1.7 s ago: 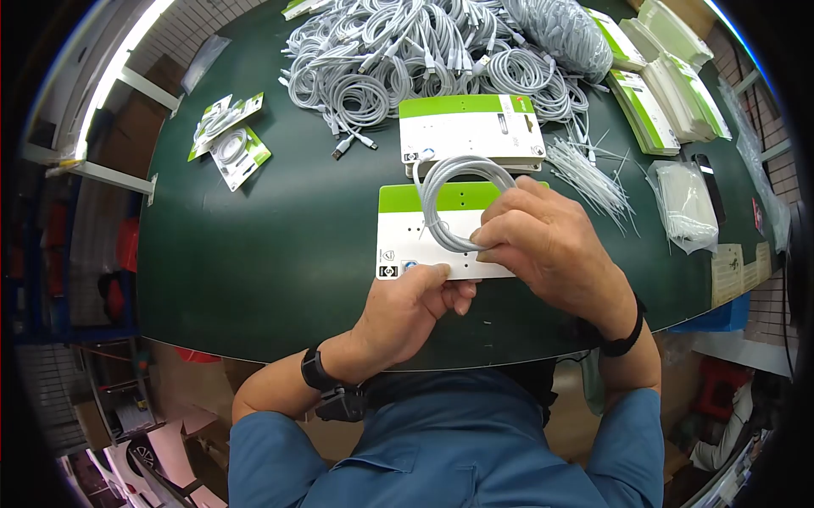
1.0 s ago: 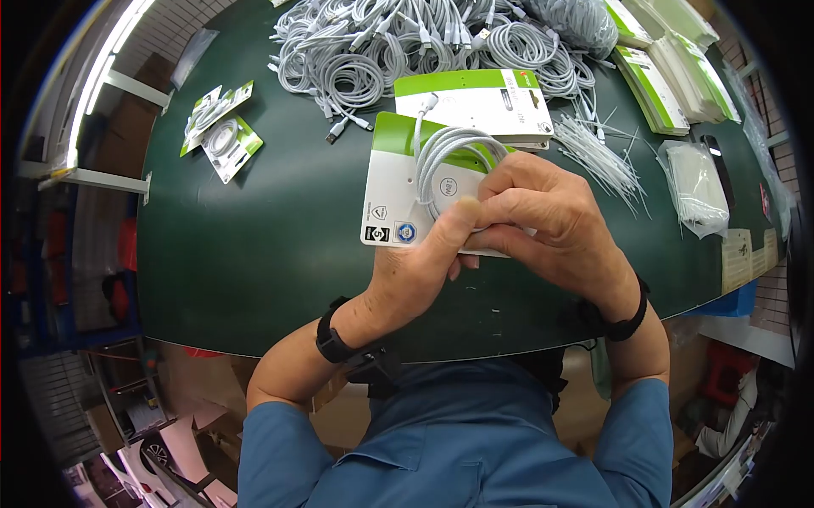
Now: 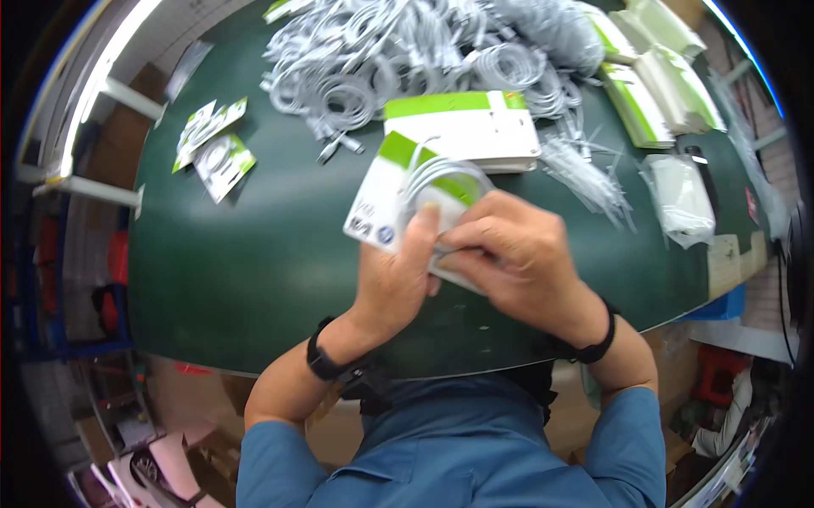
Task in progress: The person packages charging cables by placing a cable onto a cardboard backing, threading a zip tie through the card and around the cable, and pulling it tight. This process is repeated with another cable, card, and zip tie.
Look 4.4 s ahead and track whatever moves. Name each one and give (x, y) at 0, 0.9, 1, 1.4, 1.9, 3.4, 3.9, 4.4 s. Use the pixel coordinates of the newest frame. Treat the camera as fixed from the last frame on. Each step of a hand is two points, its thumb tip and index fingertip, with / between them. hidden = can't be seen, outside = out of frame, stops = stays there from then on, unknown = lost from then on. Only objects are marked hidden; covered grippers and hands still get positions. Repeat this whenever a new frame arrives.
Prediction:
green and white backing card: (435, 213) (440, 201) (439, 200) (439, 198) (443, 206) (442, 210) (447, 215) (448, 182)
coiled white charging cable: (445, 203) (449, 193) (448, 191) (448, 191) (452, 199) (448, 201) (453, 203) (449, 177)
left hand: (429, 205)/(439, 198) (436, 201)/(433, 180) (436, 201)/(434, 184) (437, 199)/(435, 186) (442, 209)/(439, 195) (441, 211)/(439, 194) (445, 213)/(439, 189) (439, 186)/(428, 174)
right hand: (449, 261)/(452, 243) (459, 255)/(460, 232) (461, 251)/(461, 231) (463, 251)/(459, 230) (464, 257)/(459, 234) (458, 252)/(455, 235) (466, 252)/(462, 234) (550, 171)/(555, 148)

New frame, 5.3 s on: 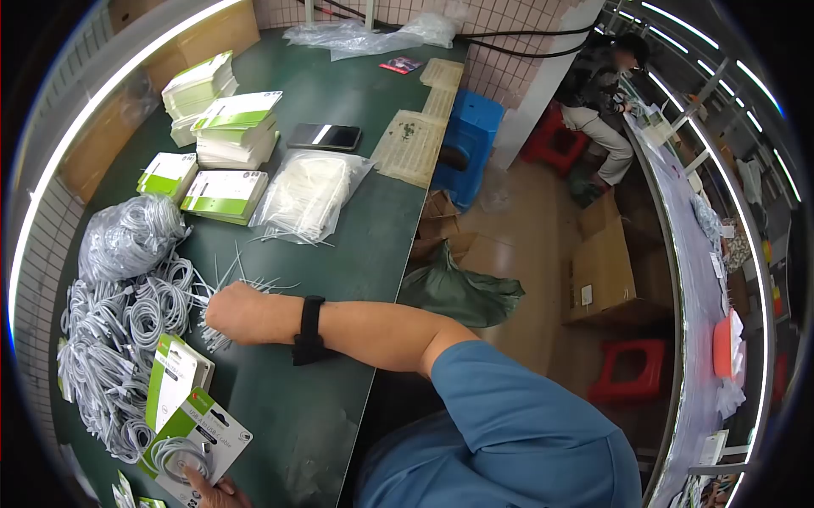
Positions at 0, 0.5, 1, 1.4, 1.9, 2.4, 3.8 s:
green and white backing card: (197, 447) (203, 448) (207, 446) (228, 462) (268, 478) (292, 489) (291, 490)
coiled white charging cable: (182, 458) (188, 460) (195, 460) (242, 468) (296, 475) (330, 500) (324, 484)
white zip tie: hidden hidden hidden (184, 346) (198, 401) (227, 466) (252, 467)
left hand: (181, 465)/(191, 455) (188, 466)/(198, 458) (199, 463)/(196, 456) (240, 472)/(225, 468) (268, 492)/(251, 477) (293, 496)/(273, 484) (288, 489)/(265, 480)
right hand: (236, 326)/(233, 324) (230, 324)/(228, 324) (225, 318)/(224, 317) (185, 352)/(177, 354) (204, 406)/(195, 409) (242, 483)/(223, 475) (261, 476)/(248, 476)

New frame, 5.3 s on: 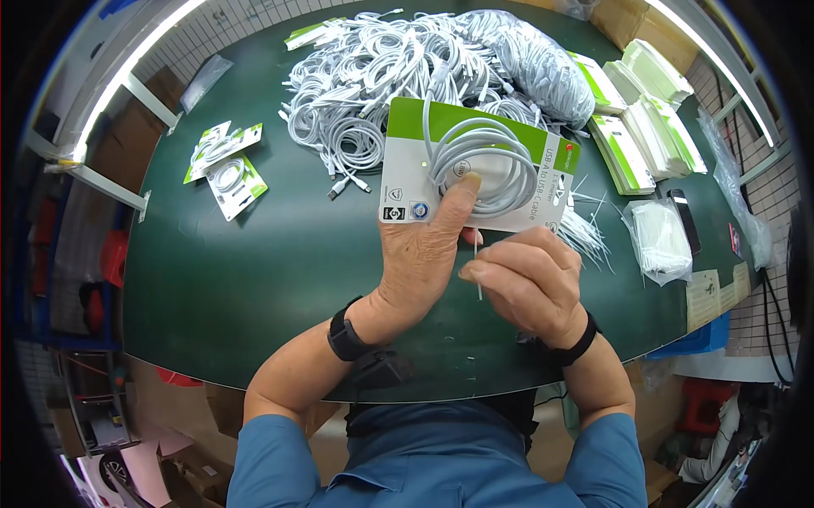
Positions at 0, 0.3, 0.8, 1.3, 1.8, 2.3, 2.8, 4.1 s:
green and white backing card: (478, 165) (481, 176) (475, 179) (483, 175) (482, 173) (478, 172) (479, 172) (493, 182)
coiled white charging cable: (483, 168) (490, 176) (486, 182) (493, 180) (489, 179) (487, 180) (488, 180) (500, 192)
white zip tie: (478, 264) (498, 265) (490, 252) (491, 269) (492, 288) (483, 282) (494, 285) (493, 245)
left hand: (471, 181)/(463, 171) (473, 190)/(464, 167) (466, 191)/(470, 184) (471, 189)/(472, 175) (471, 187)/(468, 169) (471, 188)/(466, 170) (467, 191)/(458, 160) (485, 202)/(485, 191)
right hand: (482, 278)/(476, 263) (489, 241)/(486, 225) (484, 232)/(482, 225) (486, 245)/(486, 231) (478, 264)/(481, 249) (478, 258)/(481, 245) (474, 262)/(484, 257) (500, 252)/(499, 234)

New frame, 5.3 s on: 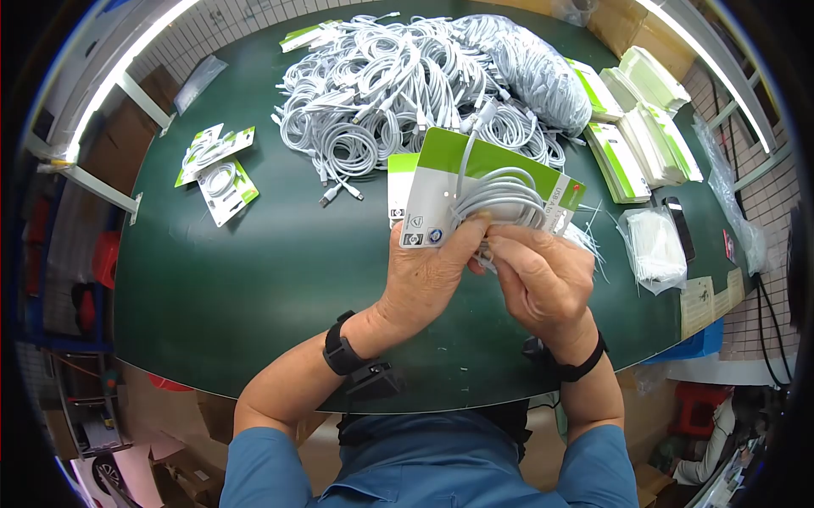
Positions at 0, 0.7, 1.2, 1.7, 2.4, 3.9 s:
green and white backing card: (490, 197) (511, 204) (531, 244) (527, 250) (522, 259) (523, 233)
coiled white charging cable: (499, 207) (512, 218) (529, 255) (526, 260) (516, 269) (518, 246)
white zip tie: (485, 258) (493, 262) (508, 285) (507, 286) hidden hidden
left hand: (484, 219)/(487, 209) (491, 231)/(492, 204) (512, 262)/(518, 233) (513, 264)/(516, 233) (506, 301)/(507, 240) (507, 280)/(511, 247)
right hand: (499, 251)/(497, 240) (612, 191)/(608, 180) (540, 272)/(519, 262) (536, 269)/(519, 252) (508, 278)/(510, 227) (510, 286)/(514, 249)

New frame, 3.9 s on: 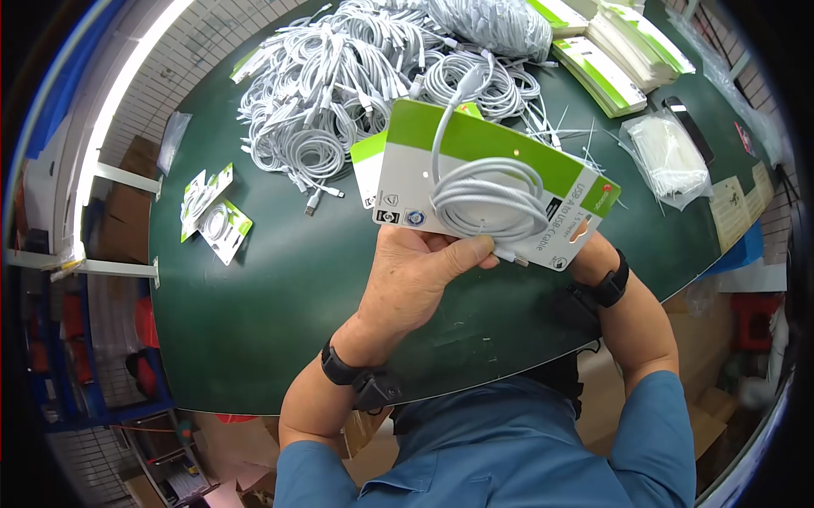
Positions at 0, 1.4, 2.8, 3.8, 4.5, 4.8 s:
green and white backing card: (491, 184) (449, 171) (449, 274) (447, 268) stops
coiled white charging cable: (490, 201) (452, 174) (449, 271) (443, 268) stops
left hand: (485, 243)/(483, 203) (435, 207)/(445, 185) (438, 347)/(438, 345) (431, 303)/(433, 295) (427, 320)/(431, 309) (426, 307)/(434, 296)
right hand: (494, 247)/(490, 204) (580, 101)/(576, 108) (476, 291)/(474, 284) (480, 310)/(467, 292) (473, 307)/(463, 296) (473, 306)/(463, 293)

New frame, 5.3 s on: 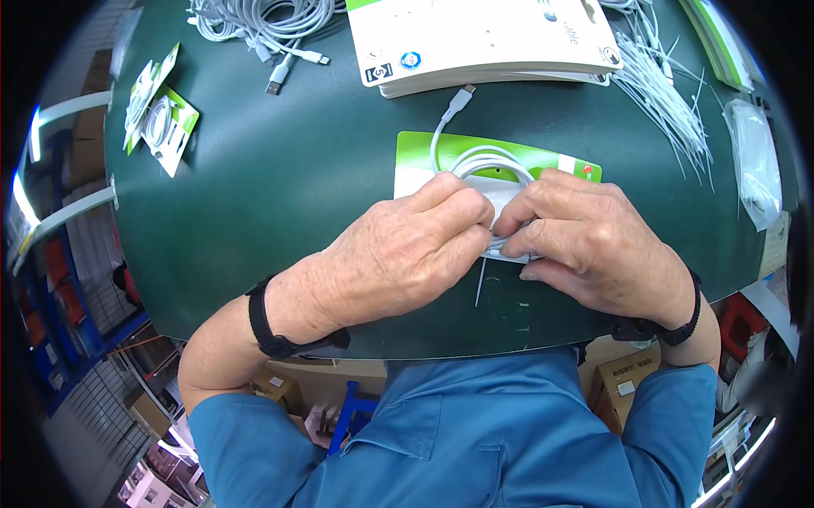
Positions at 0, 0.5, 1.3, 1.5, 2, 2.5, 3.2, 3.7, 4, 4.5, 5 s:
green and white backing card: (496, 198) (495, 200) (494, 203) (497, 206) (502, 229) (478, 236) (558, 207) (546, 317) (546, 296) (549, 281) (481, 163)
coiled white charging cable: (491, 196) (489, 197) (484, 200) (485, 202) (493, 223) (504, 245) (558, 252) (561, 353) (556, 329) (550, 314) (472, 205)
white zip tie: (482, 273) (483, 276) (486, 280) (486, 279) (490, 293) (488, 321) (528, 271) (559, 230) (556, 213) (564, 217) hidden
left hand: (454, 250)/(471, 239) (441, 273)/(458, 261) (481, 256)/(473, 250) (484, 253)/(475, 247) (453, 269)/(450, 258) (468, 325)/(463, 266) (511, 289)/(533, 197) (514, 317)/(531, 318) (508, 304)/(521, 300) (521, 295)/(512, 286) (459, 219)/(461, 171)
right hand: (532, 272)/(522, 253) (532, 265)/(524, 257) (511, 247)/(514, 247) (508, 247)/(513, 246) (520, 271)/(529, 249) (521, 334)/(552, 359) unknown

